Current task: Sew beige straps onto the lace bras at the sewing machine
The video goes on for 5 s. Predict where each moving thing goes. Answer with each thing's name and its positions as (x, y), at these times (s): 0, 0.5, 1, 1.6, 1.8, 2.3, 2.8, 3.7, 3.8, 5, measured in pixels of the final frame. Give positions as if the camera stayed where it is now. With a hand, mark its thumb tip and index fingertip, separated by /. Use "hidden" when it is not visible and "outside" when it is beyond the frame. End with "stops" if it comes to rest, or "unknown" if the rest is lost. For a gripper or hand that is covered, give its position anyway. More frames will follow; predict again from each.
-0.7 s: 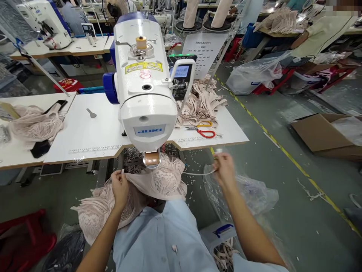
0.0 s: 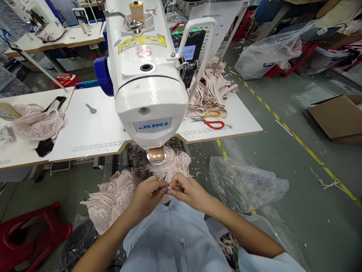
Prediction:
beige lace bra: (169, 168) (167, 171) (168, 170) (167, 168) (174, 167) (184, 167) (174, 165) (171, 166) (171, 166) (167, 175)
beige bra strap: (170, 187) (168, 187) (169, 185) (166, 187) (163, 183) (164, 189) (167, 185) (173, 178) (173, 178) (164, 153)
left hand: (165, 188)/(171, 186) (162, 183)/(167, 184) (166, 187)/(166, 192) (159, 187)/(162, 188) (160, 188)/(163, 191) (161, 190)/(160, 195) (164, 182)/(166, 185) (164, 184)/(169, 183) (164, 185)/(168, 183) (149, 165)/(157, 158)
right hand: (169, 191)/(173, 188) (169, 191)/(169, 190) (170, 188)/(169, 189) (171, 193)/(170, 193) (166, 200)/(165, 201) (167, 199)/(169, 204) (169, 192)/(167, 196) (170, 179)/(172, 185) (170, 180)/(172, 187) (164, 153)/(170, 157)

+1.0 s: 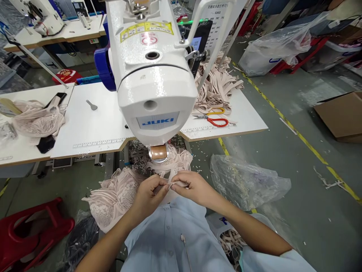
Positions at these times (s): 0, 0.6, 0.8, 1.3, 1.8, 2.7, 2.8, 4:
beige lace bra: (170, 168) (169, 166) (177, 165) (186, 165) (176, 164) (173, 164) (173, 164) (169, 173)
beige bra strap: (171, 184) (168, 185) (165, 182) (166, 187) (169, 183) (175, 176) (175, 176) (166, 151)
left hand: (168, 186)/(168, 191) (161, 185)/(164, 186) (162, 186)/(165, 189) (163, 188)/(161, 194) (166, 180)/(168, 183) (166, 183)/(171, 182) (166, 183)/(171, 182) (151, 163)/(159, 156)
right hand: (172, 186)/(170, 187) (173, 191)/(172, 191) (168, 199)/(167, 200) (169, 198)/(171, 202) (171, 190)/(169, 195) (173, 177)/(174, 184) (173, 179)/(175, 185) (166, 151)/(173, 155)

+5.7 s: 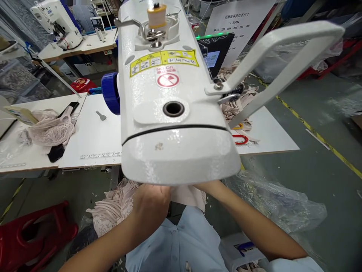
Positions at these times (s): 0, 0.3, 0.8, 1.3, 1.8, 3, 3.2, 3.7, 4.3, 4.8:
beige lace bra: (186, 196) (186, 196) (185, 194) (179, 193) (159, 235) (170, 209) (177, 205) (187, 209) (185, 214) (177, 217)
beige bra strap: hidden hidden hidden hidden (150, 209) (155, 198) (161, 191) (164, 193) (163, 197) (162, 198)
red and yellow scissors: (238, 138) (238, 138) (238, 138) (238, 138) (238, 138) (238, 138) (238, 138) (228, 132) (231, 145) (205, 224)
left hand: (161, 187)/(168, 188) (161, 186)/(168, 182) (159, 186)/(167, 182) (158, 186)/(161, 179) (135, 217)/(141, 224) (151, 203)/(157, 204) (156, 198)/(157, 205) (164, 200)/(161, 212) (163, 201)/(164, 211) (159, 197)/(164, 204)

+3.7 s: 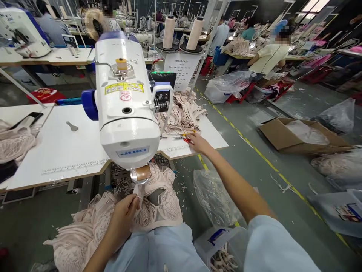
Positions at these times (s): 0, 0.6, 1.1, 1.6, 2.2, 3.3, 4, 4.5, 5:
beige lace bra: (158, 201) (156, 205) (149, 207) (145, 207) (144, 209) (150, 201) (159, 200) (158, 187) (157, 182)
beige bra strap: (139, 192) (137, 194) (136, 194) (133, 196) (132, 192) (129, 188) (156, 185) (147, 173) hidden
red and yellow scissors: (186, 138) (189, 146) (173, 207) (152, 207) (153, 209) (183, 141) stops
left hand: (138, 198)/(136, 210) (137, 197)/(138, 207) (133, 193)/(138, 200) (132, 199)/(137, 205) (133, 195)/(136, 203) (124, 191)/(126, 195) (149, 190)/(148, 205) (142, 185)/(145, 179) (140, 181)/(142, 177)
right hand: (189, 140)/(186, 134) (189, 146)/(192, 143) (178, 213)/(172, 199) (157, 211)/(152, 201) (158, 216)/(152, 202) (170, 161)/(167, 159) (159, 190)/(151, 192) (149, 162)/(148, 161) (146, 158)/(148, 160)

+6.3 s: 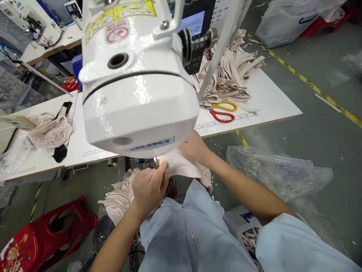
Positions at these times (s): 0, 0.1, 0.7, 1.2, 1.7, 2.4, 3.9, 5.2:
beige lace bra: (182, 166) (183, 166) (180, 171) (181, 179) (177, 184) (178, 182) (171, 182) (177, 179)
beige bra strap: hidden hidden hidden (192, 182) (187, 199) (191, 195) (189, 207) (182, 190)
left hand: (165, 170)/(167, 164) (166, 171)/(168, 165) (157, 170)/(157, 160) (181, 197)/(177, 185) (172, 195)/(174, 195) (174, 213)/(175, 216) (167, 216)/(170, 222) (167, 206)/(167, 202)
right hand: (169, 137)/(167, 137) (170, 137)/(168, 136) (171, 139)/(170, 138) (187, 198)/(181, 198) (185, 214)/(180, 218) (192, 221)/(187, 221) (189, 230)/(186, 229) (180, 204)/(172, 202)

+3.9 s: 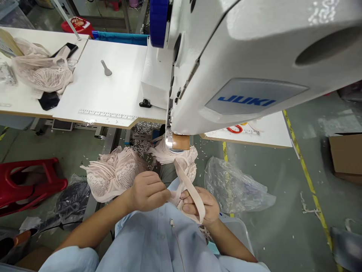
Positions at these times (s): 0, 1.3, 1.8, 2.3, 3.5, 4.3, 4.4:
beige lace bra: (178, 163) (183, 162) (183, 167) (183, 172) (184, 166) (189, 163) (187, 162)
beige bra strap: (191, 189) (185, 174) (164, 161) (144, 149) (157, 160) (163, 160) (161, 159)
red and yellow scissors: (236, 128) (236, 128) (246, 106) (237, 147) (183, 189) stops
left hand: (167, 192)/(168, 198) (167, 184)/(166, 180) unknown
right hand: (183, 209)/(183, 207) (178, 185)/(173, 181) (242, 110)/(241, 103) (232, 152)/(233, 141) (177, 192)/(173, 170) (173, 190)/(171, 169) (174, 189)/(173, 169)

